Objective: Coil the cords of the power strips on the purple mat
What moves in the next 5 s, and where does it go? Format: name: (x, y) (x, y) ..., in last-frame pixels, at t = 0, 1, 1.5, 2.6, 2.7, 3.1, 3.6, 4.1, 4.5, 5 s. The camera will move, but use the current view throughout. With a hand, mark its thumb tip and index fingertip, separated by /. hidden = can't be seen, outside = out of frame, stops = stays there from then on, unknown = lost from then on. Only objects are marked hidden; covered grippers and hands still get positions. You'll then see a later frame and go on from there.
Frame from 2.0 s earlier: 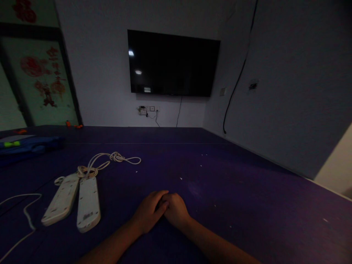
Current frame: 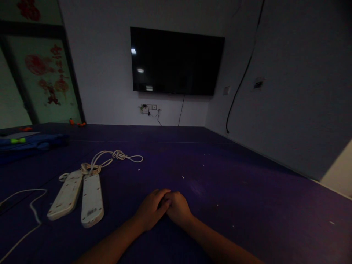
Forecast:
white power strip with white cord: (92, 199) (92, 199) (92, 199) (138, 192) (139, 191) (124, 187) stops
left hand: (170, 202)/(172, 192) (146, 178)/(141, 170) (102, 181)/(95, 178) (147, 196)/(165, 194) (149, 198)/(167, 196) (138, 184)/(154, 177) (135, 190)/(155, 182) (174, 222)/(171, 195) (147, 185)/(150, 179) (140, 179)/(141, 170)
right hand: (166, 206)/(162, 208) (161, 196)/(166, 208) (160, 195)/(165, 208) (179, 181)/(187, 166) (182, 179)/(182, 170) (192, 173)/(190, 171) (190, 175)/(189, 175) (185, 178)/(186, 179) (176, 185)/(175, 183) (165, 200)/(164, 187)

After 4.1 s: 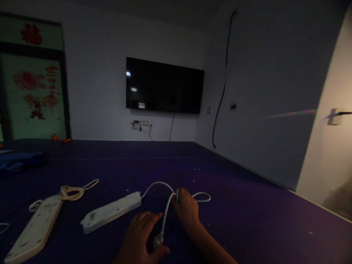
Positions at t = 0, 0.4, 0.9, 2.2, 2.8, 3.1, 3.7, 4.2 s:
left hand: (165, 250)/(162, 216) (136, 207)/(140, 200) (129, 200)/(130, 189) (142, 207)/(132, 194) (151, 220)/(135, 195) (149, 214)/(135, 194) (148, 213)/(136, 193) (144, 207)/(136, 193)
right hand: (177, 196)/(177, 197) (167, 205)/(166, 203) (155, 224)/(155, 208) unknown

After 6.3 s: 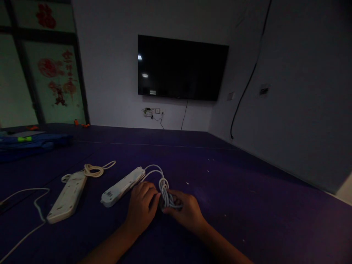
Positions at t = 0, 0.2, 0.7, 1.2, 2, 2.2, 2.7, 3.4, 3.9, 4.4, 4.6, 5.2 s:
left hand: (158, 194)/(158, 195) (164, 198)/(164, 208) (164, 196)/(164, 199) (159, 191)/(160, 195) (161, 197)/(162, 195) (159, 198)/(162, 196) (164, 201)/(167, 200) (161, 195)/(161, 193) (157, 193)/(159, 183) (157, 194)/(158, 182) (158, 196)/(160, 183) (162, 201)/(167, 187)
right hand: (164, 211)/(165, 192) (165, 215)/(165, 193) (165, 209)/(168, 190) (167, 205)/(169, 194) (169, 194)/(167, 195) (171, 191)/(165, 205) (170, 196)/(169, 205) (173, 189)/(167, 200) (182, 182)/(177, 190) (177, 187)/(172, 190) (176, 190)/(173, 187) (171, 199)/(167, 186)

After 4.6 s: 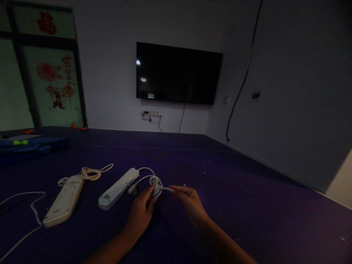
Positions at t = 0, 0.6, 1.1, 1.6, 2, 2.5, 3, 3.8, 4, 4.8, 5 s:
left hand: (155, 198)/(158, 185) (159, 203)/(164, 189) (160, 206)/(163, 191) (159, 204)/(160, 191) (159, 203)/(160, 191) (163, 211)/(166, 195) (162, 206)/(163, 193) (160, 205)/(164, 193) (159, 201)/(159, 189) (164, 217)/(174, 207) (169, 221)/(163, 199)
right hand: (173, 191)/(170, 189) (168, 201)/(165, 188) (165, 203)/(164, 189) (163, 205)/(161, 200) (163, 206)/(161, 194) (163, 203)/(161, 198) (168, 199)/(162, 198) (166, 206)/(162, 202) (166, 207)/(160, 201) (169, 209)/(159, 197) (172, 199)/(167, 194)

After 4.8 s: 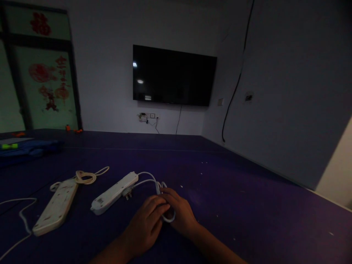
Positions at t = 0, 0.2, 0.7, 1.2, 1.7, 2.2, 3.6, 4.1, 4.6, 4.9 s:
left hand: (160, 219)/(171, 209) (166, 223)/(160, 201) (157, 204)/(157, 205) (152, 195)/(149, 197) (151, 194)/(148, 195) (152, 195)/(147, 197) (157, 200)/(156, 202) (148, 189)/(145, 192) (148, 196)/(150, 195) (152, 202)/(155, 201)
right hand: (165, 211)/(156, 199) (169, 201)/(163, 196) (172, 191)/(169, 191) (181, 187)/(185, 175) (165, 206)/(161, 200) (165, 204)/(166, 207) (161, 210)/(162, 212) (168, 199)/(165, 199) (166, 202)/(163, 204) (160, 211)/(158, 209)

